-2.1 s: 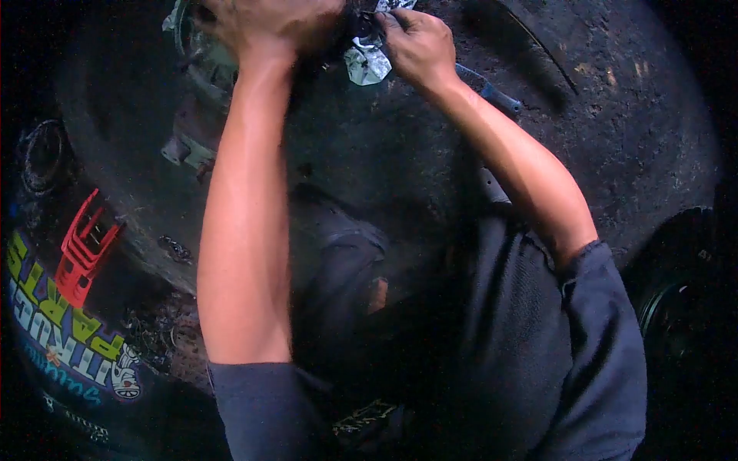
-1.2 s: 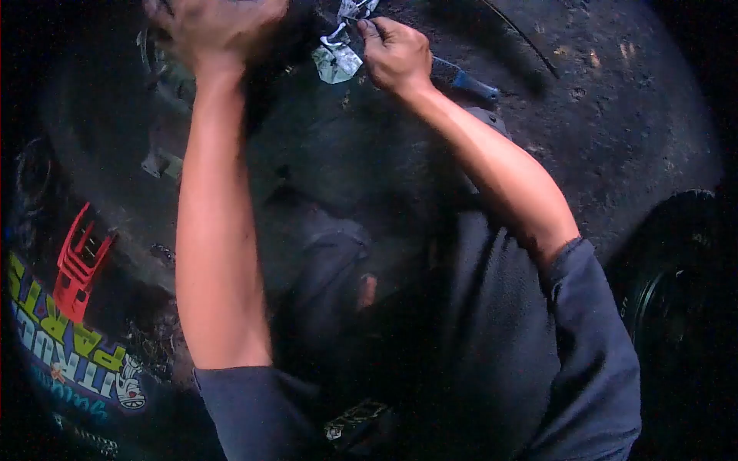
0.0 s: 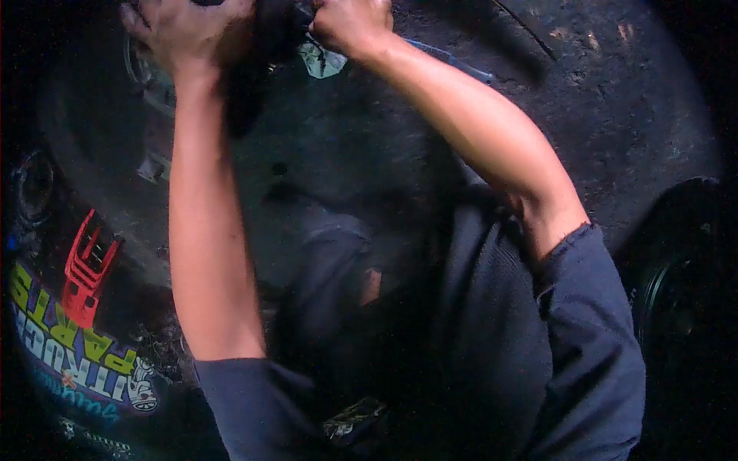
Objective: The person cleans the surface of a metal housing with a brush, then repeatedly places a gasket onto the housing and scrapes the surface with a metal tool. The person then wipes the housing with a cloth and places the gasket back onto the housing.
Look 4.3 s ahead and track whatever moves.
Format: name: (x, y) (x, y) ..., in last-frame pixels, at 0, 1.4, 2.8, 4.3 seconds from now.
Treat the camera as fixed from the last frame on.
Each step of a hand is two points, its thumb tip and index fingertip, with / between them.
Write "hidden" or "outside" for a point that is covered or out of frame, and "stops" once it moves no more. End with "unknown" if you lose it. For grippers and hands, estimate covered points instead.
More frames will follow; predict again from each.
right hand: (322, 13)/(325, 14) (318, 12)/(327, 14) outside/(382, 15) unknown

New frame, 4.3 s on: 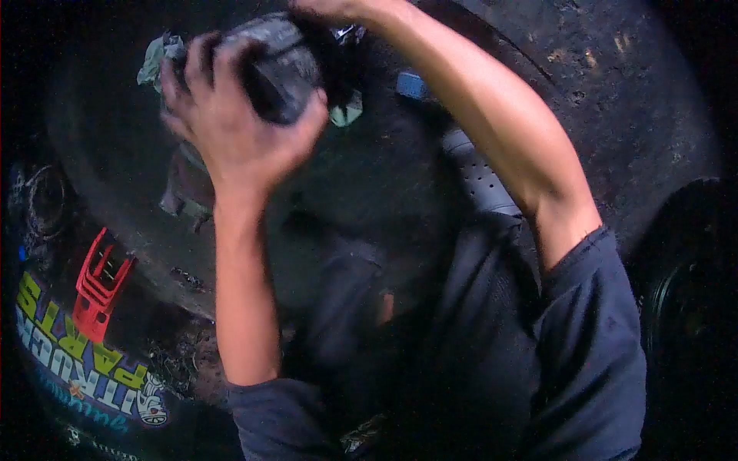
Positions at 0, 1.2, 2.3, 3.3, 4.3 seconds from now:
dark metal housing: hidden (286, 101) (259, 104) (255, 103) (264, 112)

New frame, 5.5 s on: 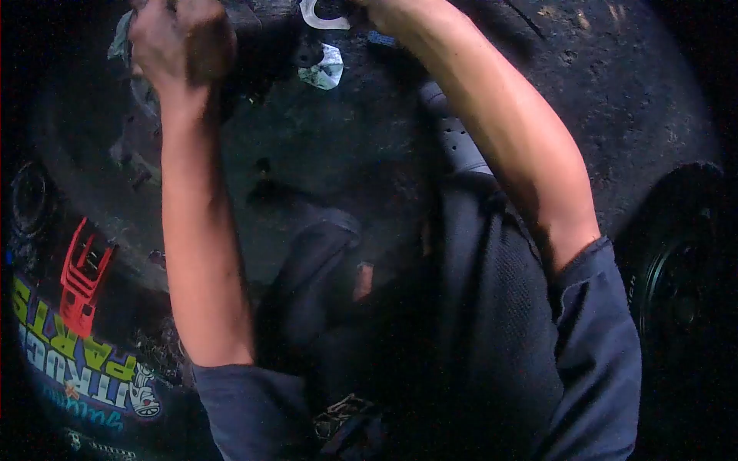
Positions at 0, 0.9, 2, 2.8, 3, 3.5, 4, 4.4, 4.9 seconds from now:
dark metal housing: (231, 46) (232, 46) (215, 31) (214, 28) (213, 35) (213, 30) (204, 31) (207, 27) (197, 26)
C-shaped metal gasket: (317, 18) (313, 18) (306, 19) (287, 22) (282, 10) (293, 34) (273, 27) (277, 31) (275, 35)
left hand: outside outside (186, 1)/outside (185, 4)/outside (187, 7)/outside (183, 7)/outside (187, 3)/outside outside outside
right hand: outside outside outside outside outside outside outside outside/(271, 3) outside/(275, 3)

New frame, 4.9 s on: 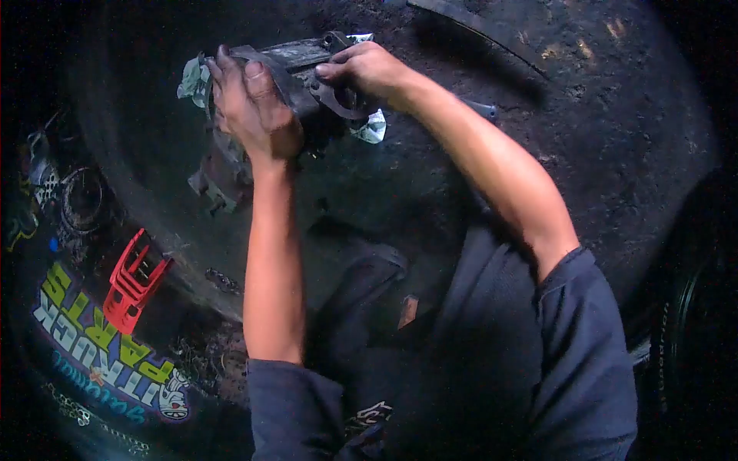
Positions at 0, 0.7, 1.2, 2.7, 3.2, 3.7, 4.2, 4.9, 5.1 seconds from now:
dark metal housing: (274, 101) (276, 98) (278, 99) (284, 107) (284, 106) (277, 115) (274, 122) (269, 131) (267, 131)
C-shaped metal gasket: (330, 101) (329, 95) (329, 96) (332, 84) (355, 107) (411, 75) (362, 52) hidden hidden
left hand: (257, 63)/(232, 45) (254, 61)/(225, 44) (261, 70)/(225, 49) (298, 105)/(241, 76) (299, 105)/(239, 75) (309, 94)/(237, 73) (316, 97)/(238, 74) stops
right hand: (320, 68)/(327, 73) (310, 65)/(317, 70) (316, 69)/(327, 76) (312, 63)/(326, 63) (332, 80)/(340, 79) (405, 55)/(412, 58) (357, 38)/(368, 29) (357, 34)/(369, 32) (360, 31)/(371, 32)

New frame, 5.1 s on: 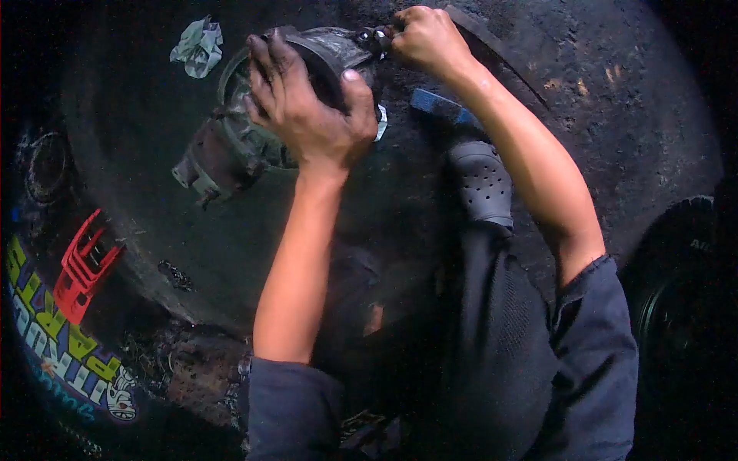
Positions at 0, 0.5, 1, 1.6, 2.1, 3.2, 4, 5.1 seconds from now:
dark metal housing: (291, 98) (294, 93) (296, 91) (297, 94) (303, 90) (299, 99) (311, 91) (298, 98)
C-shaped metal gasket: hidden hidden (393, 43) (384, 41) (376, 39) hidden (393, 38) (421, 59)
left hand: (356, 74)/(276, 29) (352, 74)/(273, 28) (353, 78)/(274, 30) (355, 76)/(276, 28) (353, 77)/(276, 30) (369, 65)/(281, 27) (355, 76)/(275, 30) (356, 78)/(278, 29)
right hand: (396, 27)/(403, 31) (391, 33)/(392, 23) (396, 40)/(393, 26) (385, 33)/(394, 29) (381, 28)/(394, 28) (389, 32)/(400, 28) (394, 17)/(400, 19) (377, 28)/(389, 27)

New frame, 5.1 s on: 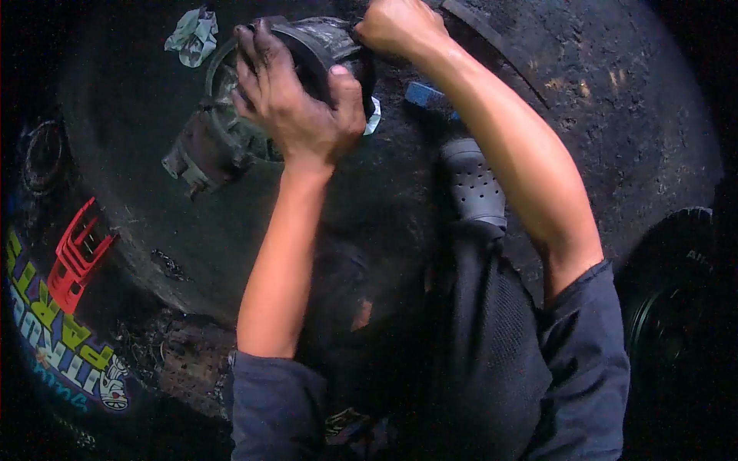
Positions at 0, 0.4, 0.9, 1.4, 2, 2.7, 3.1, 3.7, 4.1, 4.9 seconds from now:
dark metal housing: (283, 90) (282, 82) (287, 75) (267, 38) (246, 24) (277, 50) (288, 54) (276, 76) stops
C-shaped metal gasket: (416, 51) (425, 60) (482, 124) (468, 129) (463, 131) (466, 136) (468, 114) hidden hidden outside
left hand: (344, 69)/(265, 19) (346, 72)/(260, 20) (366, 117)/(271, 75) outside outside (340, 44)/(234, 19) (355, 65)/(245, 37) (369, 88)/(267, 51) stops
right hand: (371, 19)/(385, 18) (423, 26)/(437, 34) (494, 101)/(498, 120) (480, 103)/(487, 122) (474, 106)/(484, 123) (473, 110)/(481, 127) (473, 86)/(484, 100) (371, 12)/(385, 11) (379, 4)/outside outside

